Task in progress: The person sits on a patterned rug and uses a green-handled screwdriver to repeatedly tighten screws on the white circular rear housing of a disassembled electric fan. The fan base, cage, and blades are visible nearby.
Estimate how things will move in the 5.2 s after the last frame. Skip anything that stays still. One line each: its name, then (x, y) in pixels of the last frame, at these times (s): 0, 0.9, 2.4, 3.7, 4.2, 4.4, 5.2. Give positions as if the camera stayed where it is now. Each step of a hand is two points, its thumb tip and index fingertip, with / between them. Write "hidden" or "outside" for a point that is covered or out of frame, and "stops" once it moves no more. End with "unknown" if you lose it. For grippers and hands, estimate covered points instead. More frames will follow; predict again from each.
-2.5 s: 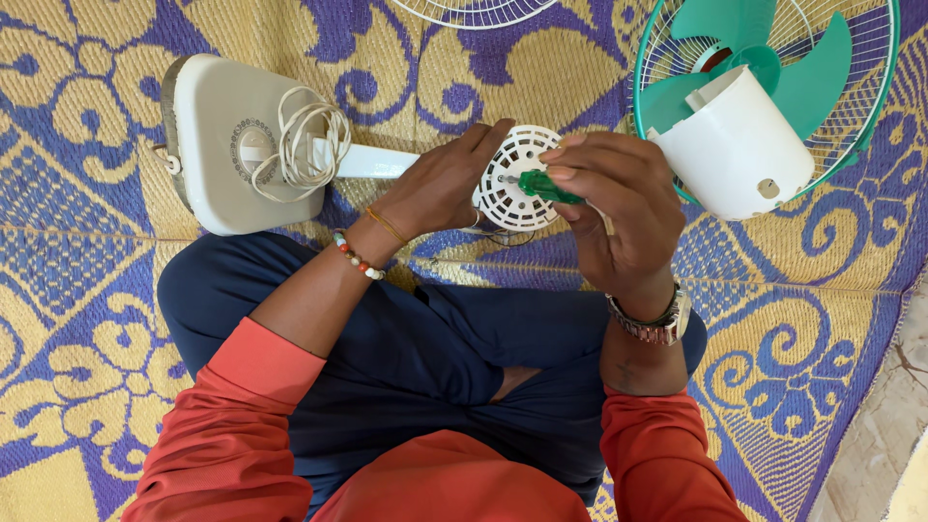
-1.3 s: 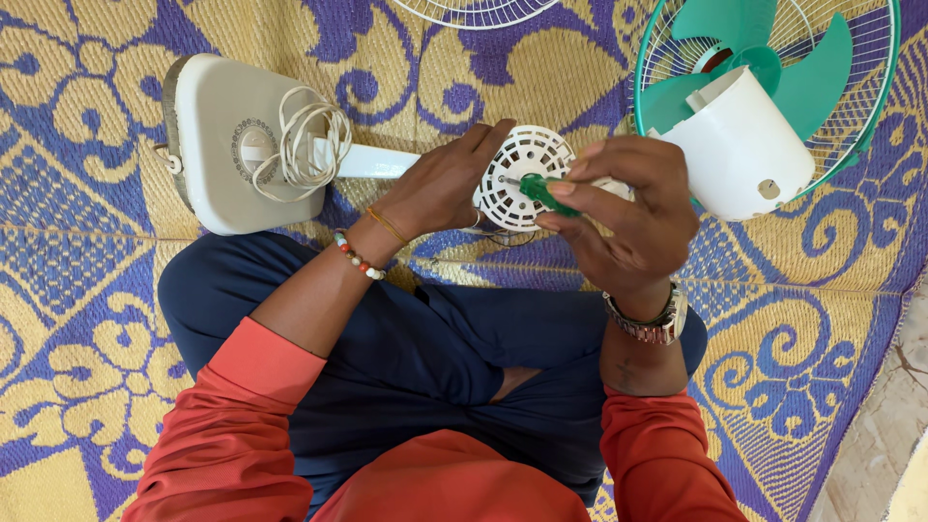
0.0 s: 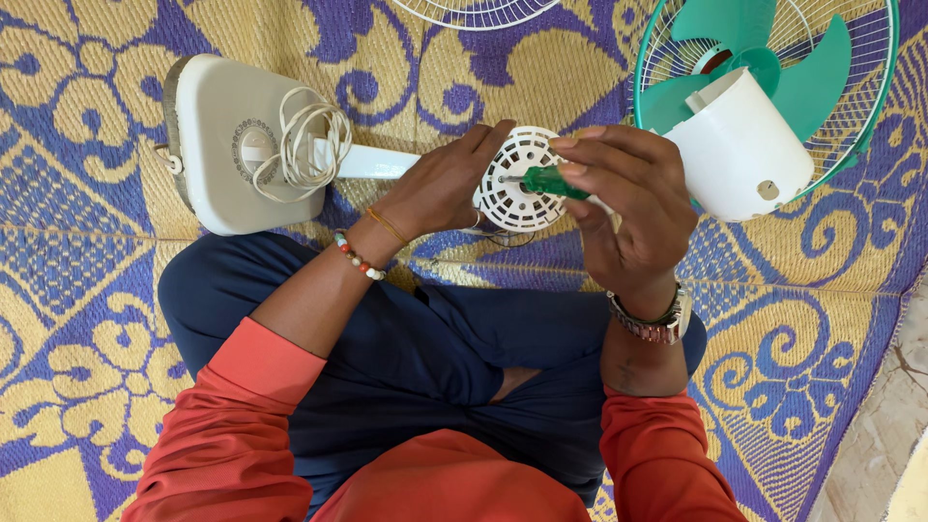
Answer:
green-handled screwdriver: (547, 181) (543, 189) (536, 196) (547, 199) (528, 194) (523, 206) (537, 209)
right hand: (555, 195)/(570, 172) (536, 197)/(558, 168) (529, 211)/(550, 185) (594, 209)/(566, 197) (539, 226)/(547, 195) (502, 242)/(530, 209) (509, 238)/(545, 220)

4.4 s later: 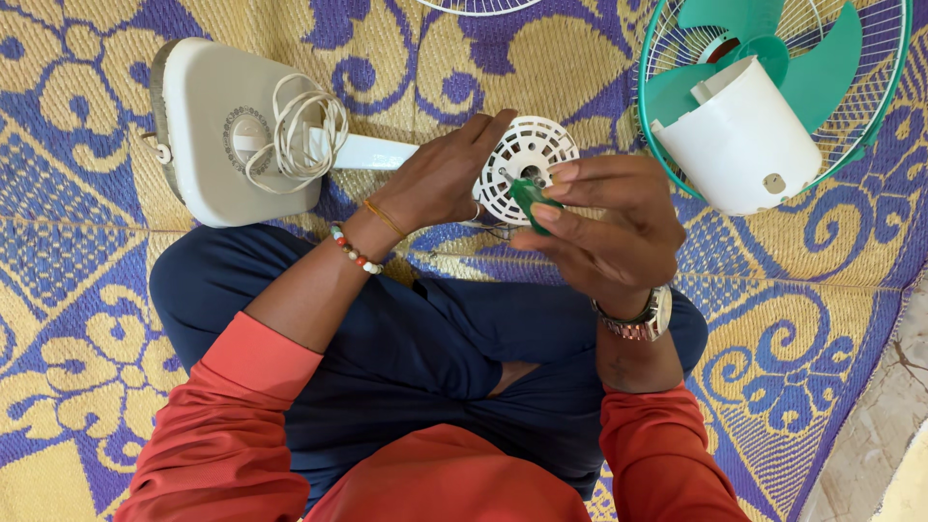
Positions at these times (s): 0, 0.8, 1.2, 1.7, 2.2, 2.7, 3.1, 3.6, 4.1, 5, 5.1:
green-handled screwdriver: (529, 200) (543, 204) (548, 196) (538, 188) (547, 187) (553, 189) (547, 193) (548, 182) (547, 194) (544, 184) (522, 181)
left hand: (487, 215)/(510, 109) (488, 210)/(512, 110) (490, 207)/(513, 111) (489, 209)/(512, 110) (489, 211)/(509, 107) (487, 214)/(510, 108) (484, 215)/(509, 109) (487, 204)/(510, 111) (476, 204)/(509, 112) stops
right hand: (507, 237)/(536, 204) (514, 233)/(552, 214) (519, 224)/(549, 212) (532, 207)/(540, 194) (527, 220)/(555, 190) (531, 221)/(555, 203) (526, 226)/(550, 208) (547, 193)/(546, 190) (504, 234)/(544, 219) (514, 204)/(547, 192) (519, 203)/(538, 191)

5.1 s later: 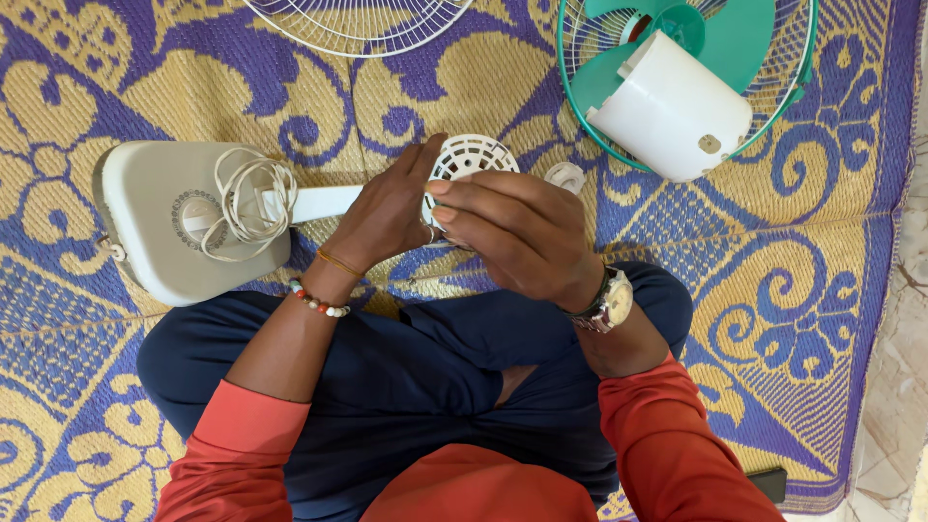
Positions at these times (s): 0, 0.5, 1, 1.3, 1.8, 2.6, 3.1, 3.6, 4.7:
green-handled screwdriver: (435, 204) (443, 214) (461, 203) (452, 195) (456, 202) (454, 196) (451, 212) (439, 206) (443, 197)
right hand: (443, 225)/(446, 213) (439, 228)/(431, 215) (451, 253)/(459, 224) (451, 236)/(453, 208) (454, 224)/(461, 209) (451, 211)/(460, 197) (436, 239)/(453, 203) (447, 228)/(444, 216) (462, 218)/(457, 201)

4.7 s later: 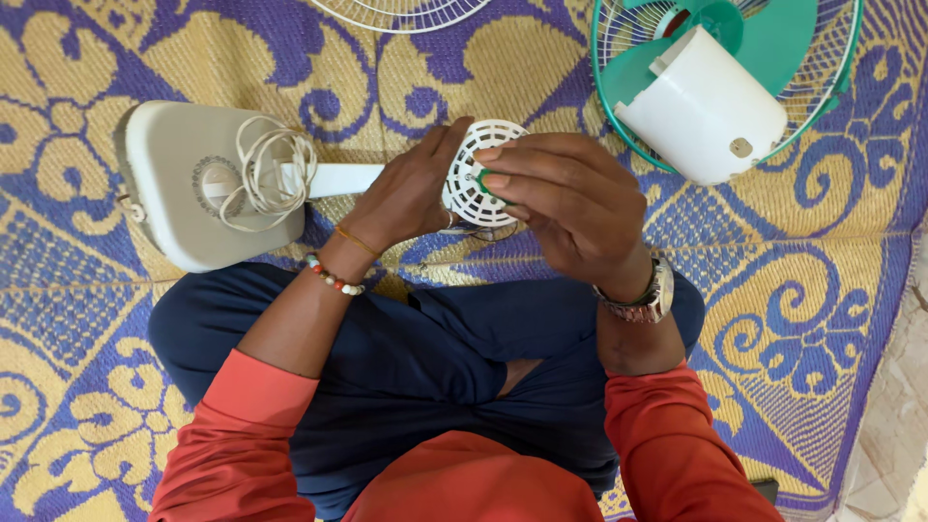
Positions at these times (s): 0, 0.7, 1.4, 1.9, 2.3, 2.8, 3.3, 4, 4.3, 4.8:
green-handled screwdriver: (486, 180) (493, 182) (493, 186) (486, 195) (487, 182) (500, 183) (497, 180) (505, 175) (511, 177) (490, 200)
right hand: (500, 203)/(502, 184) (484, 203)/(493, 179) (484, 224)/(502, 190) (484, 215)/(493, 186) (503, 206)/(497, 187) (507, 196)/(513, 179) (500, 188)/(502, 176) (514, 177)/(521, 165) (524, 176)/(533, 164) (463, 232)/(480, 214)

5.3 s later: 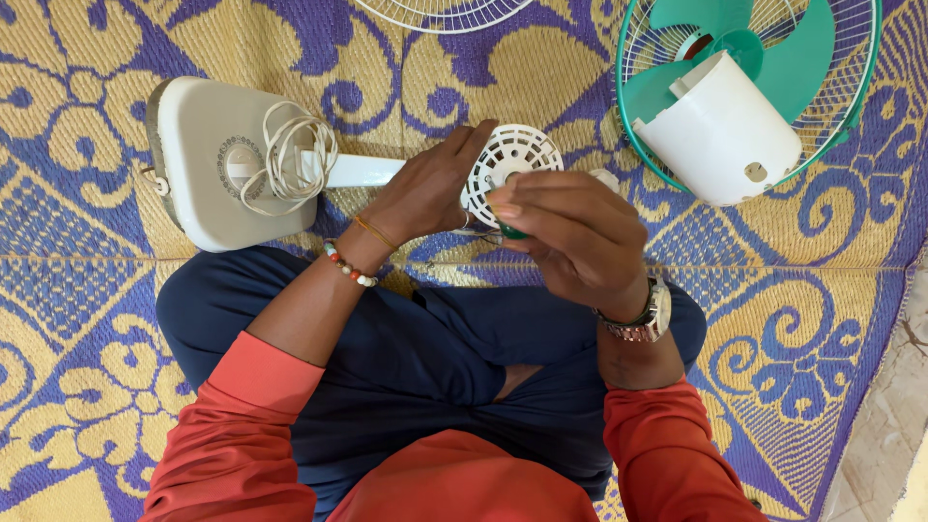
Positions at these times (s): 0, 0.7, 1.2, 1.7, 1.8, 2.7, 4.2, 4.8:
green-handled screwdriver: (509, 223) (516, 193) (516, 185) (522, 181) (529, 183) (516, 195) (509, 273) (521, 262)
white fan body with base and motor housing: (354, 170) (352, 170) (353, 170) (353, 169) (353, 170) (352, 167) (366, 166) (368, 155)
left hand: (472, 210)/(493, 118) (479, 218)/(491, 118) (478, 216)/(492, 117) (478, 220)/(492, 118) (477, 218)/(492, 117) (474, 212)/(491, 116) (499, 205)/(507, 124) (501, 199)/(514, 105)
right hand: (492, 239)/(502, 210) (498, 218)/(510, 205) (505, 229)/(516, 200) (512, 197)/(524, 177) (522, 198)/(531, 181) (510, 213)/(498, 211) (478, 247)/(509, 224) (480, 226)/(494, 212)

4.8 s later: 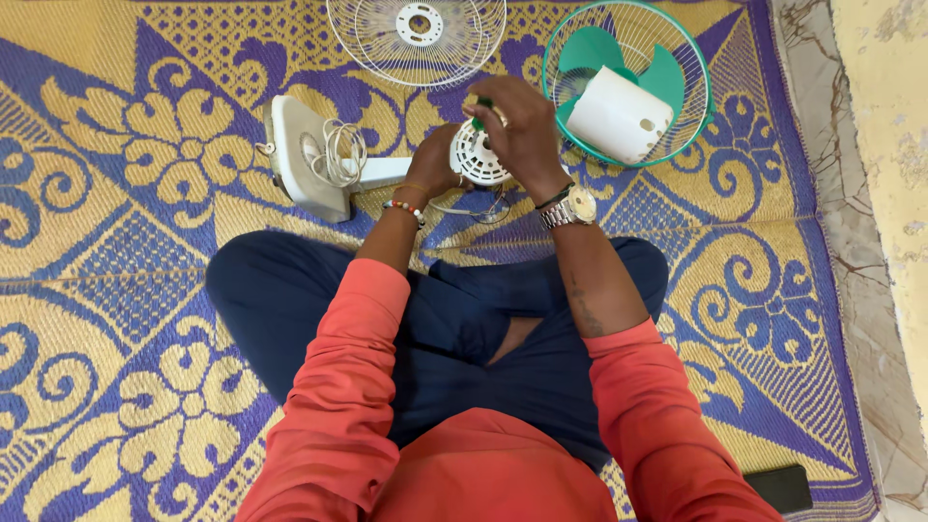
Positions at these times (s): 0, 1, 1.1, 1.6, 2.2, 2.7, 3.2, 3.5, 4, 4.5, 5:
green-handled screwdriver: (480, 116) (501, 102) (502, 102) (482, 97) (473, 98) (479, 105) (485, 99) (492, 103) (480, 96) stops
left hand: (479, 194)/(473, 124) (472, 187)/(464, 126) (471, 187)/(463, 130) (476, 181)/(465, 135) (476, 190)/(464, 125) (463, 201)/(458, 133) (467, 196)/(459, 139) stops
right hand: (453, 94)/(457, 74) (485, 68)/(492, 35) (482, 76)/(487, 45) (480, 85)/(480, 59) (470, 112)/(474, 83) (485, 114)/(474, 79) (489, 113)/(493, 84) (501, 114)/(505, 86) (480, 115)/(479, 85) (482, 120)/(481, 83) (481, 123)/(481, 89)

